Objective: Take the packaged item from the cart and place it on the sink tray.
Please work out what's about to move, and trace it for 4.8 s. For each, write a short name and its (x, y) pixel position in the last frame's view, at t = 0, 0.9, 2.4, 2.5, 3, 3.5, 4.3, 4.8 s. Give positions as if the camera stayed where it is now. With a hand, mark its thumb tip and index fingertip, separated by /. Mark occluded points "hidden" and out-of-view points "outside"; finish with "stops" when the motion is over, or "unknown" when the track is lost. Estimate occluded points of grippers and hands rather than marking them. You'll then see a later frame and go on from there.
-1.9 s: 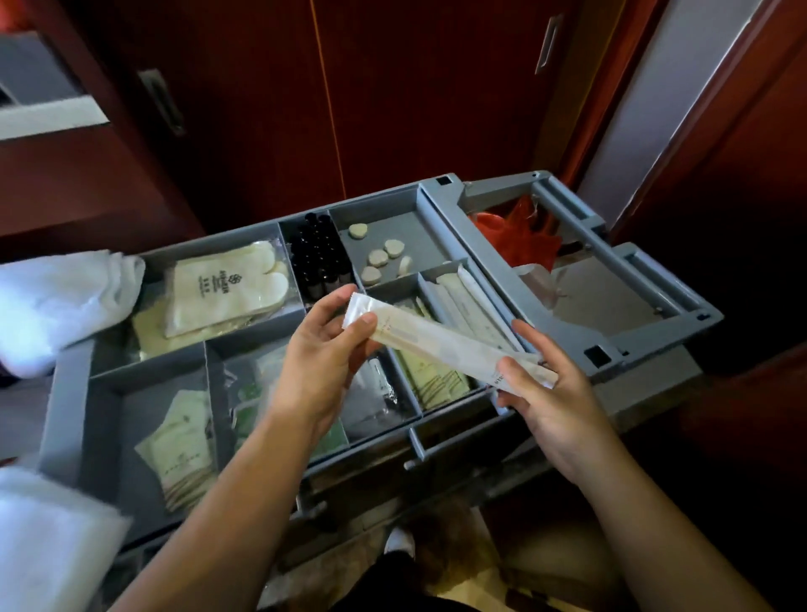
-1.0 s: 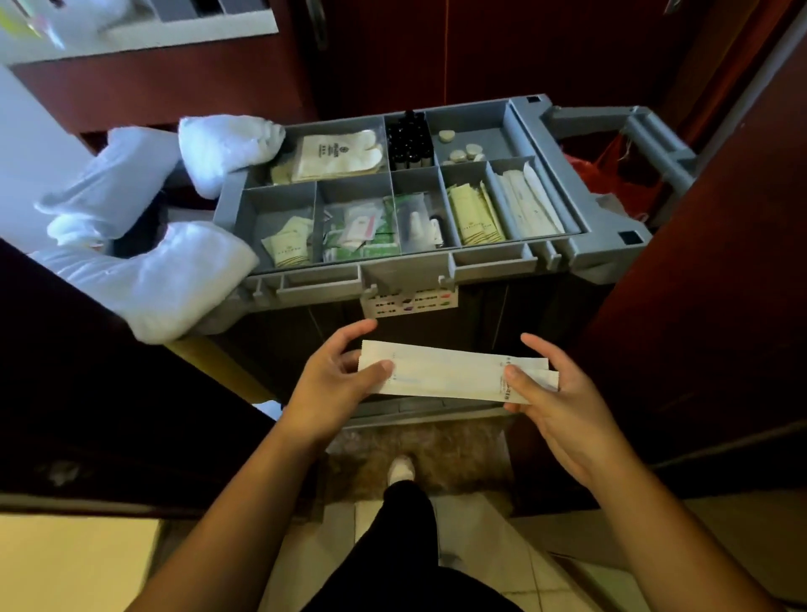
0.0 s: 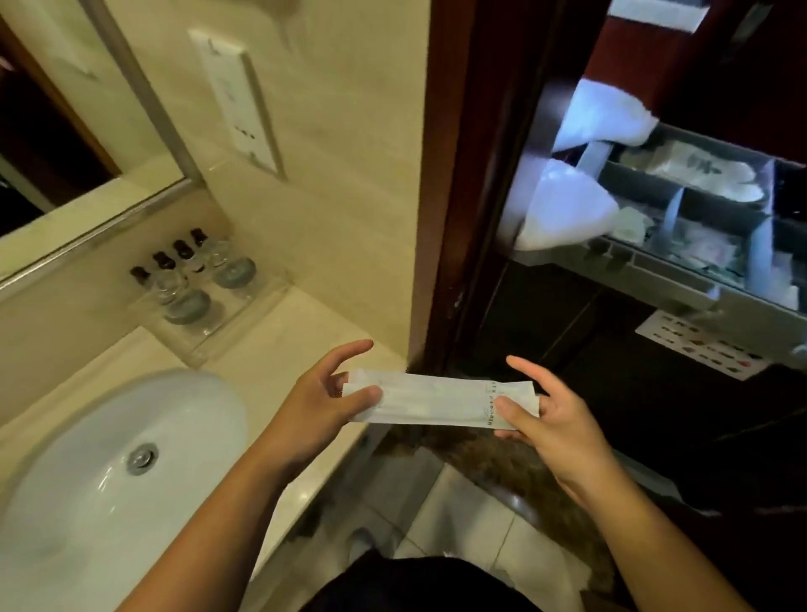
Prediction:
long white toothbrush packets: (440, 400) (203, 394) (126, 391) (126, 392) (148, 395) (218, 349) (237, 322) (247, 327)
clear acrylic tray drawer: (233, 326) (233, 326) (233, 326) (243, 326) (260, 341) stops
left hand: (382, 388)/(378, 340) (131, 418)/(109, 386) (75, 420)/(58, 408) (74, 421)/(58, 409) (101, 423)/(86, 409) (185, 368)/(175, 364) (209, 346)/(197, 347) (226, 350)/(221, 347)
right hand: (496, 404)/(507, 359) (251, 365)/(252, 329) (239, 332)/(240, 341) (247, 336)/(251, 351) (275, 359)/(281, 372) (266, 328)/(275, 347) (268, 320)/(272, 329) (260, 314)/(261, 319)

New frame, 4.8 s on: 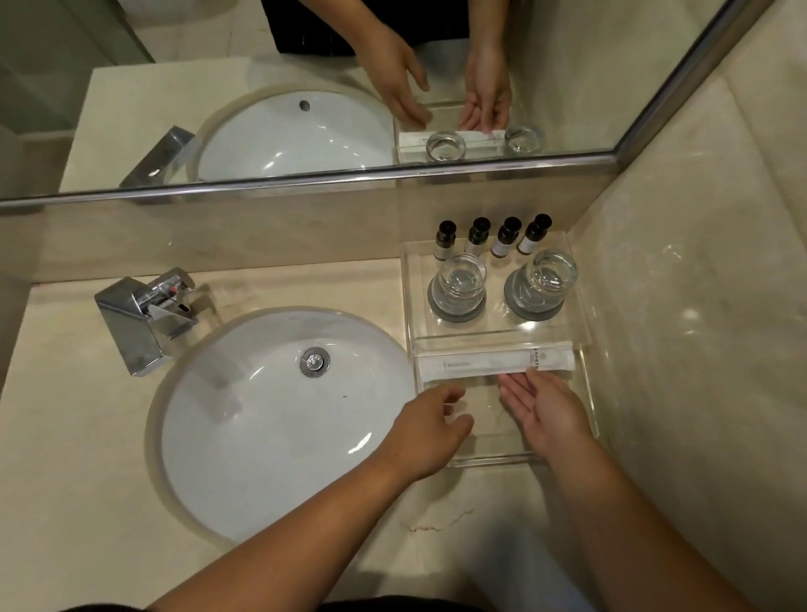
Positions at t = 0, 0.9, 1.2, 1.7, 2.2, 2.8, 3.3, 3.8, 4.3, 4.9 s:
left hand: (467, 412)/(462, 384) (469, 392)/(460, 368) (460, 401)/(458, 371) (464, 513)/(455, 432) outside/(555, 597) outside outside unknown
right hand: (524, 371)/(518, 369) (528, 372)/(533, 363) (529, 392)/(528, 379) (516, 505)/(557, 453) outside outside unknown

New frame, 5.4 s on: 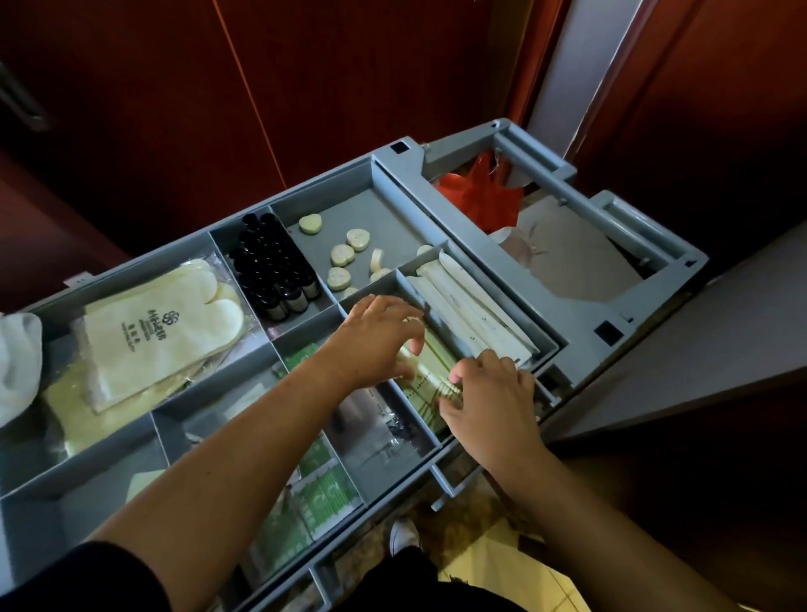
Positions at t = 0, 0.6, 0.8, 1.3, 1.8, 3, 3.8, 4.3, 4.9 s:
long yellow comb packet: (426, 374) (416, 352) (421, 372) (457, 495) outside outside hidden outside outside
left hand: (415, 372)/(419, 350) (380, 342)/(371, 281) (363, 368)/(355, 319) (392, 525)/(370, 472) outside unknown
right hand: (440, 388)/(451, 369) (463, 374)/(464, 368) (471, 394)/(468, 382) (528, 496)/(525, 446) outside outside unknown

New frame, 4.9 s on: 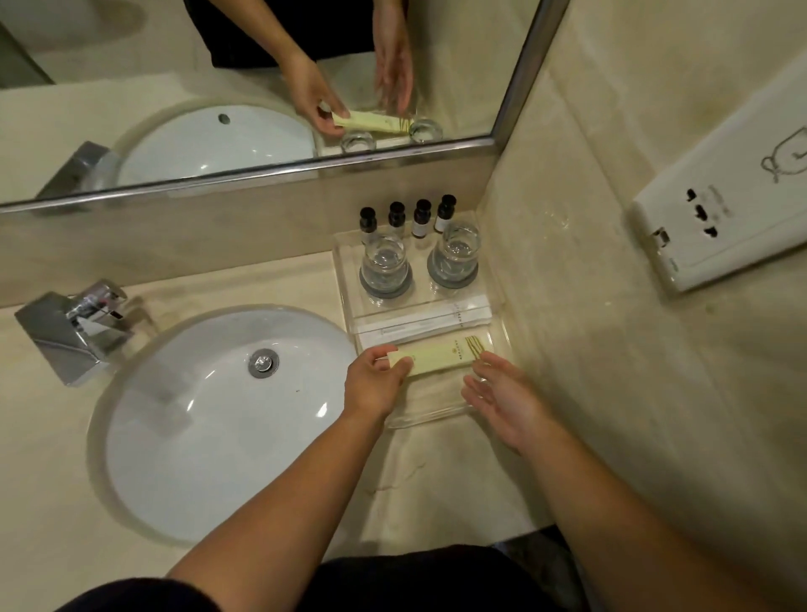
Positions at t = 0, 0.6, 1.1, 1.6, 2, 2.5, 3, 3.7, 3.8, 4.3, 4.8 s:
left hand: (410, 359)/(399, 350) (421, 379)/(386, 351) (420, 369)/(394, 338) (416, 370)/(393, 339) (421, 405)/(409, 361) (466, 506)/(461, 436) outside/(560, 539) outside outside outside outside
right hand: (470, 368)/(476, 355) (468, 367)/(472, 355) (461, 356)/(465, 345) (458, 369)/(458, 356) (472, 407)/(480, 377) (508, 519)/(539, 460) outside/(619, 608) outside outside outside outside

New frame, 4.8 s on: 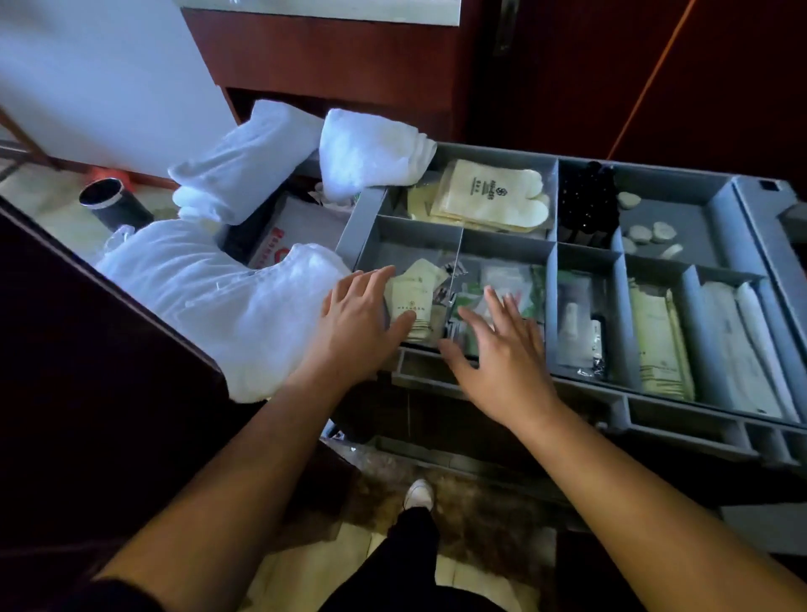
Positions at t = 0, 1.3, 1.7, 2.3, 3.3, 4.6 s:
small pale yellow sachets: (415, 294) (417, 283) (420, 282) (449, 290) outside outside
left hand: (411, 310)/(391, 264) (407, 292)/(409, 247) (407, 294)/(419, 253) (428, 278)/(441, 222) outside/(431, 575) outside
right hand: (443, 341)/(460, 304) (422, 300)/(429, 284) (417, 295)/(431, 271) (456, 294)/(469, 243) outside outside

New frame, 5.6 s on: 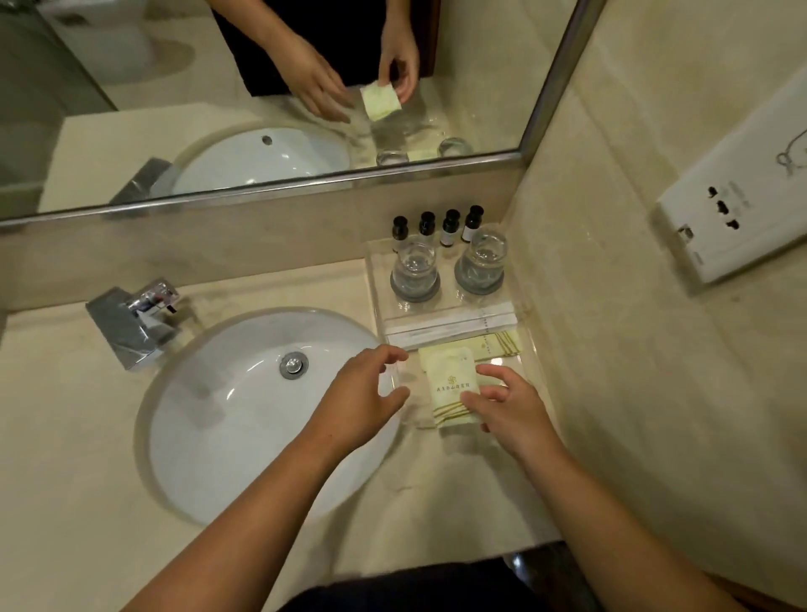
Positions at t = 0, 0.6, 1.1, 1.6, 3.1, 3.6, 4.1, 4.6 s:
small pale yellow sachets: (451, 384) (417, 378) (420, 374) (427, 379) (409, 369) (409, 369) (409, 369) hidden
left hand: (407, 387)/(407, 355) (393, 381)/(388, 338) (411, 402)/(413, 360) (421, 402)/(417, 360) (448, 518)/(452, 443) outside/(592, 570) outside outside
right hand: (460, 394)/(472, 369) (421, 378)/(430, 363) (425, 378)/(439, 353) (430, 387)/(435, 361) (486, 548)/(527, 488) outside outside outside

